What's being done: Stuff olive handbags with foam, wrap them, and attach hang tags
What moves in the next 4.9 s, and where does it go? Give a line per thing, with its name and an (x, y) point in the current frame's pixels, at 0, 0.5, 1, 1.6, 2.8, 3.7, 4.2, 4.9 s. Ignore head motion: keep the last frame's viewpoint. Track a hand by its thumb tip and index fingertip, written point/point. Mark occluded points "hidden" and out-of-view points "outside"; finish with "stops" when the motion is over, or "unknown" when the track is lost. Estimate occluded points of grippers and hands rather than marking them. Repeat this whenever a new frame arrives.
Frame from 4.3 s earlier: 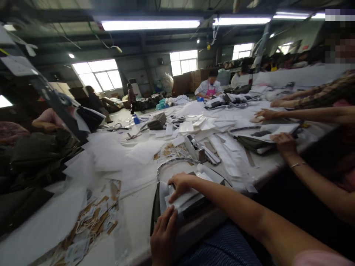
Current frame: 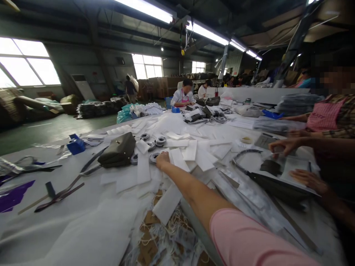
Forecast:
coiled strap in white wrap: (155, 158) (231, 183) outside hidden hidden hidden hidden hidden
brown and white cardboard strip: hidden hidden hidden hidden (248, 247) (268, 262) hidden hidden
right hand: (150, 162)/(152, 157) (248, 180)/(226, 187) unknown

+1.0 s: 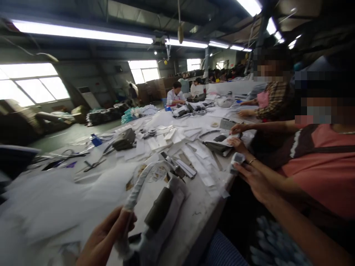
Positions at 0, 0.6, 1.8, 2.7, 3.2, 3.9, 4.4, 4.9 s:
olive handbag wrapped in white foam: hidden (153, 244) (150, 209) (152, 212) (150, 234) (155, 215) (159, 204) (162, 194)
coiled strap in white wrap: (237, 162) (146, 207) (130, 184) (133, 192) (140, 194) (147, 186) (150, 187) (154, 187)
brown and white cardboard strip: hidden hidden (185, 167) (183, 162) (157, 195) (157, 195) (146, 196) (136, 197)
right hand: (231, 166)/(229, 166) (146, 207)/(142, 207) (188, 168)/(189, 167) (190, 166)/(188, 166) (165, 197)/(161, 196) (155, 193)/(146, 199) unknown

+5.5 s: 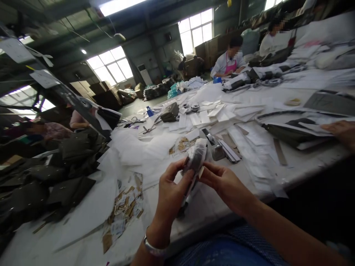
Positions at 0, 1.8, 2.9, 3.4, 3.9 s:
olive handbag wrapped in white foam: (191, 185) (207, 161) hidden hidden hidden
left hand: (193, 170)/(188, 160) (183, 174)/(186, 164) unknown
right hand: (201, 171)/(192, 162) (192, 165)/(190, 170) (223, 138)/(221, 139) (216, 136)/(215, 141) (222, 151)/(222, 155)

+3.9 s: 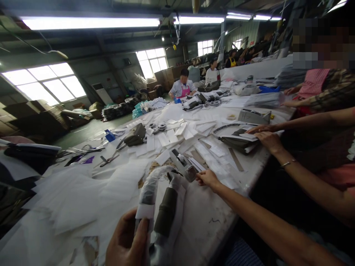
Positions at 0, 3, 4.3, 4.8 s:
olive handbag wrapped in white foam: hidden (170, 215) (164, 222) (164, 222)
coiled strap in white wrap: hidden (165, 187) (161, 202) (161, 202)
brown and white cardboard strip: hidden (159, 206) (153, 197) (153, 197)
right hand: (193, 172)/(195, 177) (208, 204)/(203, 196) unknown

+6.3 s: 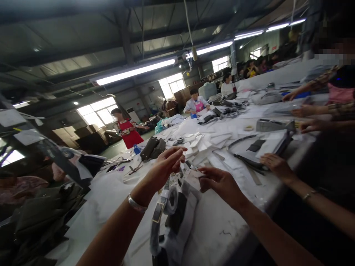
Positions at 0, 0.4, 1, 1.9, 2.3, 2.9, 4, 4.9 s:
hang tag with string: (192, 178) (218, 175) (248, 181) (241, 185) (253, 197) (256, 195) (253, 183) (255, 184)
left hand: (183, 151)/(187, 150) (214, 160)/(217, 156) (244, 141)/(251, 142) (252, 151)/(261, 153) (254, 161)/(254, 159) (255, 150)/(249, 156) (269, 135)/(264, 144) (251, 134)/(252, 141)
right hand: (200, 179)/(198, 170) (233, 174)/(226, 167) (253, 172)/(242, 164) (245, 180)/(237, 169) (265, 166)/(256, 155) (294, 176)/(273, 164) (262, 169)/(267, 158) (264, 179)/(260, 154)

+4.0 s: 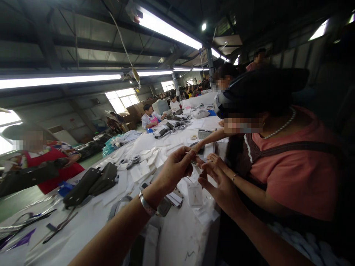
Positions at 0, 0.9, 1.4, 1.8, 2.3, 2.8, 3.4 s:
olive handbag wrapped in white foam: (143, 248) (143, 248) (143, 248) (143, 248) outside outside outside
hang tag with string: (195, 195) (195, 198) (171, 236) outside outside outside outside
left hand: (196, 150)/(196, 156) (183, 152)/(186, 158) (137, 183)/(142, 187) outside outside outside outside
right hand: (200, 178)/(202, 166) (201, 189)/(196, 165) (166, 219)/(163, 212) outside outside outside outside

